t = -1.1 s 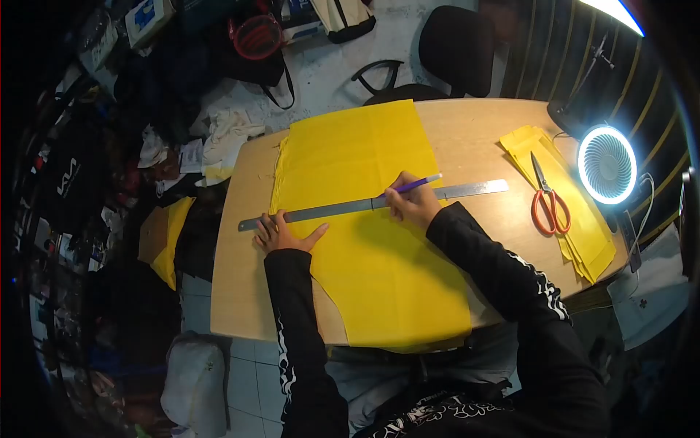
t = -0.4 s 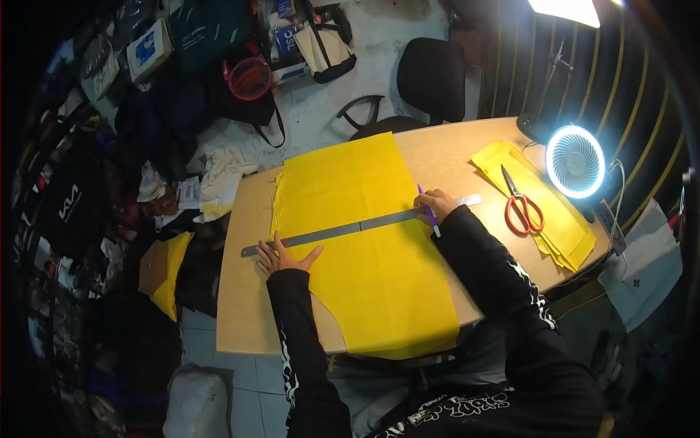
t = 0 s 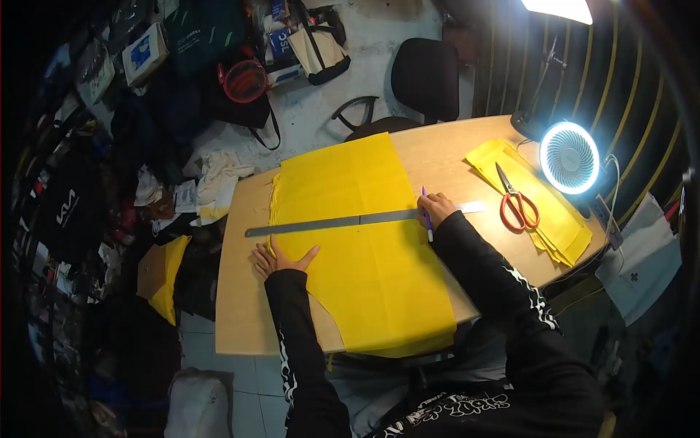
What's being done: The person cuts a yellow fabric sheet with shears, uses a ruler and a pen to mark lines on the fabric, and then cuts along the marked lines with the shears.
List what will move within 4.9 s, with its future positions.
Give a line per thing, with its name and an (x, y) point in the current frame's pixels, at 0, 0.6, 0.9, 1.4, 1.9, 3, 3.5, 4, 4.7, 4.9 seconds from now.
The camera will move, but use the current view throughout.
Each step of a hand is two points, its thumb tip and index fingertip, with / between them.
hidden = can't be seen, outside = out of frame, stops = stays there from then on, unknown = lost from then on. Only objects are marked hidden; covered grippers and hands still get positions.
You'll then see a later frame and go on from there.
long steel ruler: (364, 219) (370, 216) (368, 220) (368, 225) (369, 221) (412, 268) (462, 266) (482, 233) stops
purple pen: (427, 214) (434, 221) (429, 225) (428, 226) (434, 225) (531, 348) (555, 373) (530, 341) (531, 328) (532, 330)
right hand: (419, 216)/(422, 208) (422, 225)/(425, 213) (411, 233)/(418, 219) (411, 233)/(421, 221) (418, 235)/(428, 220) (506, 344)/(513, 342) (536, 359)/(536, 367) (519, 331)/(525, 334) (508, 323)/(513, 329) (503, 326)/(503, 334)

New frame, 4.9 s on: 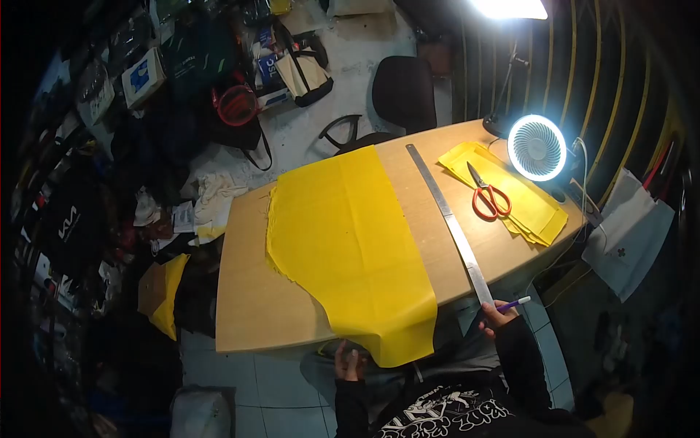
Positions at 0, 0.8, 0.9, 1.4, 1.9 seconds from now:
long steel ruler: (452, 221) (365, 221) (360, 225) (347, 232) (344, 231)
purple pen: (512, 304) (411, 277) (400, 285) (382, 296) (363, 294)
left hand: (356, 352)/(341, 342) (368, 359)/(361, 340) (352, 319)/(341, 300) (331, 248)/(325, 233) (343, 245)/(331, 227)
right hand: (482, 303)/(485, 312) (383, 271)/(384, 282) (374, 281)/(376, 290) (358, 290)/(360, 300) (355, 300)/(367, 300)

